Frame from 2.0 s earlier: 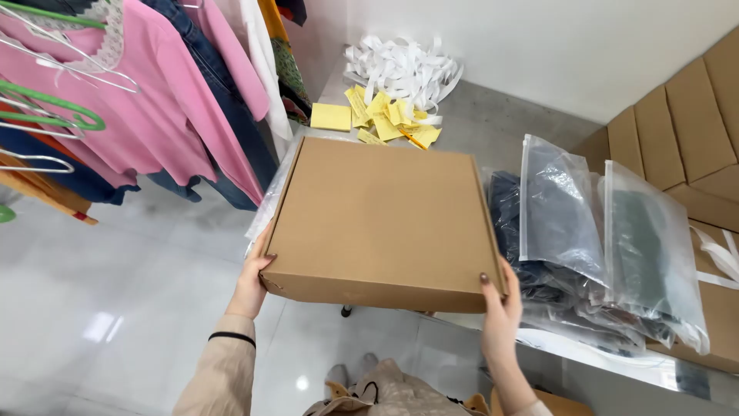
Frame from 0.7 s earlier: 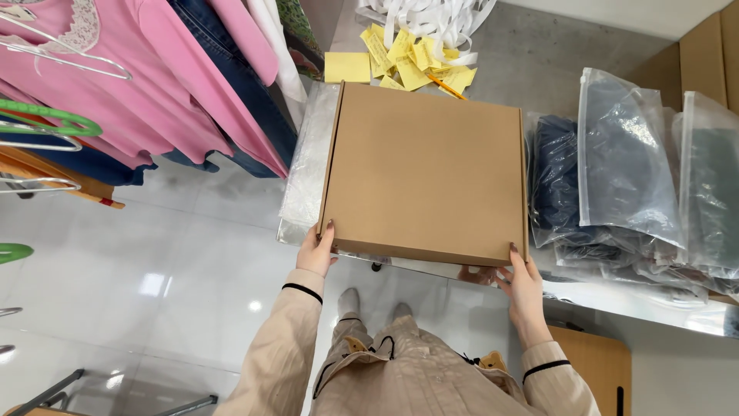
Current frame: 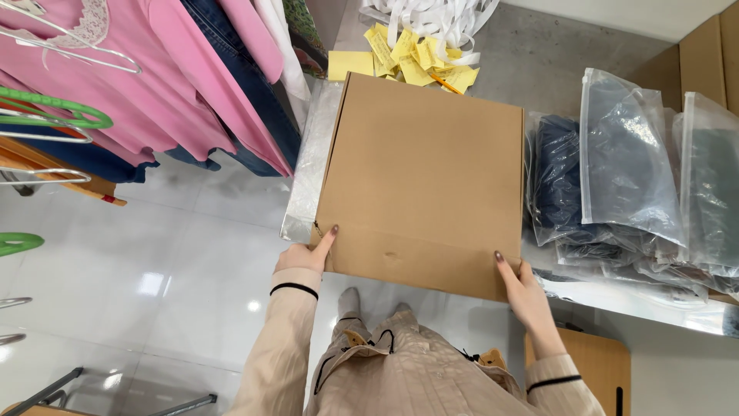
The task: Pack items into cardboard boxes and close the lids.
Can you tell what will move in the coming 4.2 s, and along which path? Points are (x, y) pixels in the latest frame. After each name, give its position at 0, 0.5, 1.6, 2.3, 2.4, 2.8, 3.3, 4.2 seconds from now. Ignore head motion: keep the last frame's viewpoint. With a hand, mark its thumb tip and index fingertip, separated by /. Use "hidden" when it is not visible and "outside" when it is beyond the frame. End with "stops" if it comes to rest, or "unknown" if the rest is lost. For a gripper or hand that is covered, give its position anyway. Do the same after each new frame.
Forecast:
brown cardboard mailer box: (423, 183) (435, 177) (429, 105) stops
grey garment in clear zip bag: (628, 156) (628, 156) (628, 156) (628, 156) (628, 156) (632, 163) (626, 166) (642, 168)
left hand: (344, 228)/(317, 256) (323, 188)/(300, 213) outside (462, 41)/(457, 10) (516, 85)/(520, 68) (634, 170)/(588, 182) (653, 170)/(598, 175) (684, 175)/(613, 175)
right hand: (493, 254)/(515, 259) (590, 261)/(576, 215) outside (730, 218)/outside outside (685, 160)/(693, 163) (670, 153)/(674, 162) (702, 146)/(691, 155)

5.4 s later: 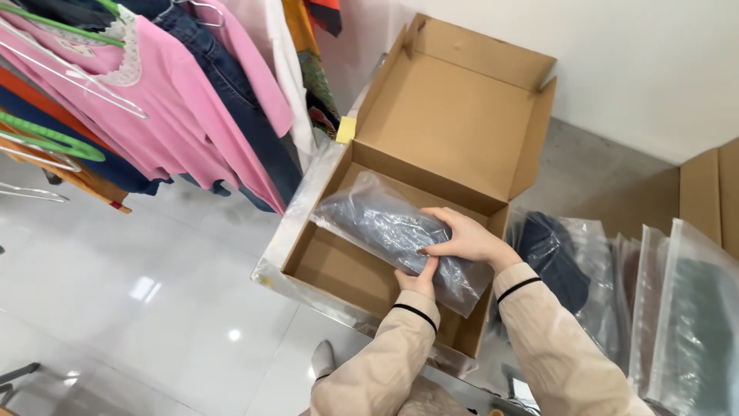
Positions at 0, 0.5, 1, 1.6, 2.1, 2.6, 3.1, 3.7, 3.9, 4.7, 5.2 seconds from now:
brown cardboard mailer box: (424, 191) (424, 191) (424, 191) (432, 180) (431, 183) (420, 226) (406, 254) (396, 260) (397, 260) (397, 252) (404, 227)
grey garment in clear zip bag: (398, 237) (399, 243) (404, 257) (404, 257) (404, 257) (404, 257) hidden hidden hidden hidden hidden
left hand: (440, 251)/(414, 262) (425, 279)/(416, 294) (368, 132)/(357, 134) (362, 103)/(356, 113) (342, 149)/(342, 151) (344, 151)/(331, 140) (284, 249)/(247, 211) (247, 300)/(278, 266) (247, 309)/(282, 274) (290, 312)/(292, 257) (291, 261)/(296, 220)
right hand: (424, 254)/(419, 212) (414, 258)/(415, 211) (530, 140)/(568, 134) (545, 145)/(539, 162) (539, 203)/(528, 219) (518, 225)/(527, 230) (500, 345)/(553, 326) (494, 402)/(491, 346) (497, 413)/(483, 350) (467, 377)/(472, 330) (517, 326)/(503, 295)

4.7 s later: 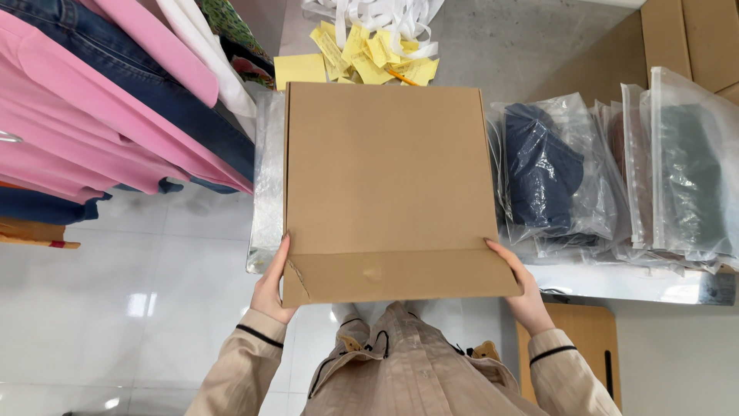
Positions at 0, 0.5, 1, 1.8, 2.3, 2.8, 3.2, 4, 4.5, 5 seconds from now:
brown cardboard mailer box: (390, 191) (391, 163) (413, 70) outside outside outside outside outside outside outside
left hand: (306, 290)/(285, 236) (288, 243)/(276, 197) (243, 30)/(256, 50) outside outside outside outside outside outside outside
right hand: (496, 286)/(489, 242) (540, 226)/(517, 200) (606, 44)/(577, 51) outside outside outside outside outside outside outside

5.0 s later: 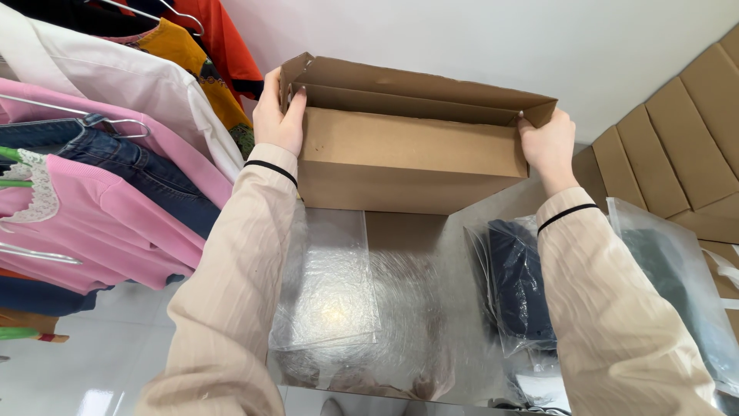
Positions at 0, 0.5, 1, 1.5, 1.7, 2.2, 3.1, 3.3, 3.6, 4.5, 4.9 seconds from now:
brown cardboard mailer box: (410, 146) (411, 143) (410, 143) (413, 148) (413, 150) (414, 153) (409, 154) (407, 153) (407, 157) (397, 261) (385, 270)
left hand: (299, 93)/(294, 71) (286, 83)/(292, 78) (286, 85)/(293, 80) (288, 86)/(296, 84) (299, 97)/(296, 94) (269, 67)/(310, 79) (298, 84)/(312, 82) (309, 101)/(303, 82) (313, 121)/(280, 80) (280, 284)/(288, 279) (316, 316)/(283, 294)
right hand: (523, 117)/(527, 121) (522, 117)/(531, 121) (524, 118)/(530, 127) (580, 70)/(537, 97) (543, 95)/(536, 108) (544, 100)/(532, 120) (529, 121)/(511, 125) (512, 134)/(503, 123) (501, 150)/(522, 112) (516, 293)/(513, 271) (458, 314)/(481, 286)

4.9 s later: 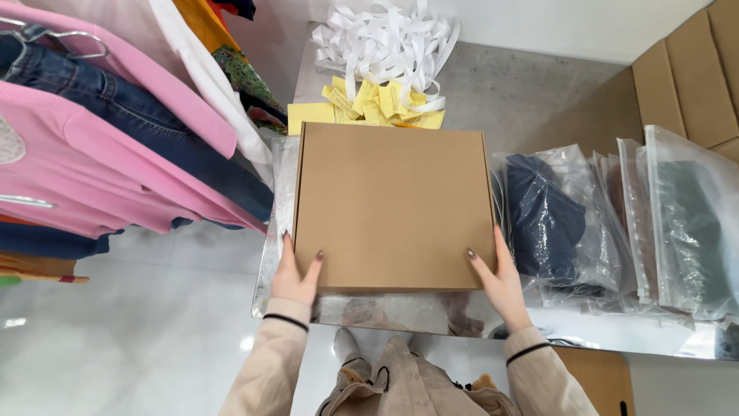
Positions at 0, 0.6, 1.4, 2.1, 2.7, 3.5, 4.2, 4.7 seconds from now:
brown cardboard mailer box: (393, 208) (395, 204) (396, 210) (393, 214) (375, 228) (367, 224) (355, 228) (333, 233)
left hand: (320, 257)/(285, 235) (383, 217)/(362, 184) (318, 259)/(298, 241) (282, 248)/(282, 233) (256, 278)/(257, 257) (250, 267)/(254, 253) (349, 259)/(335, 225) (424, 253)/(403, 217)
right hand: (470, 252)/(496, 224) (406, 213)/(425, 183) (476, 258)/(476, 248) (499, 269)/(491, 253) (468, 302)/(469, 278) (442, 293)/(447, 270) (404, 267)/(433, 240) (454, 290)/(470, 258)

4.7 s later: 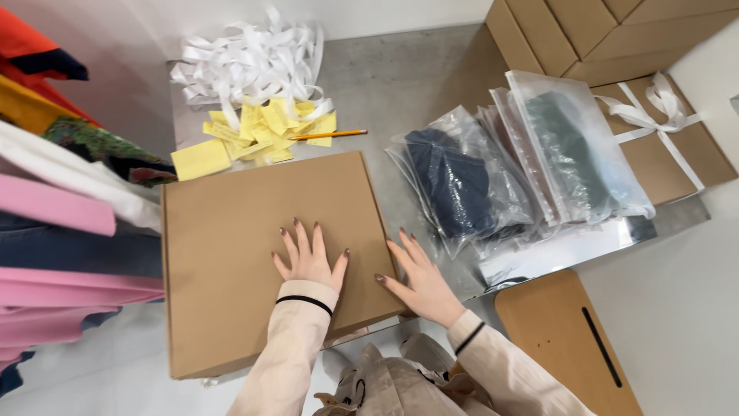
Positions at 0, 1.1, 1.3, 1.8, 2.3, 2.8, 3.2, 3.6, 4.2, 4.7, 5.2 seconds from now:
brown cardboard mailer box: (277, 261) (255, 252) stops
navy garment in clear bag: (454, 183) (460, 179) (456, 179) (452, 166) (412, 98) (370, 44) (374, 48) stops
left hand: (348, 254)/(317, 227) (465, 166)/(429, 186) (467, 166)/(435, 182) (472, 160)/(439, 167) (427, 80)/(406, 101) (390, 24)/(382, 61) (384, 77)/(375, 99) (481, 137)/(476, 146) (555, 146)/(515, 161) (594, 146)/(550, 147) (595, 142)/(558, 146)
right hand: (381, 279)/(387, 243) (465, 179)/(484, 152) (467, 172)/(481, 151) (471, 143)/(476, 136) (420, 72)/(430, 52) (392, 43)/(393, 26) (397, 59)/(396, 44) (518, 3)/outside (592, 128)/(608, 133) (595, 129)/(605, 135) (602, 126)/(606, 132)

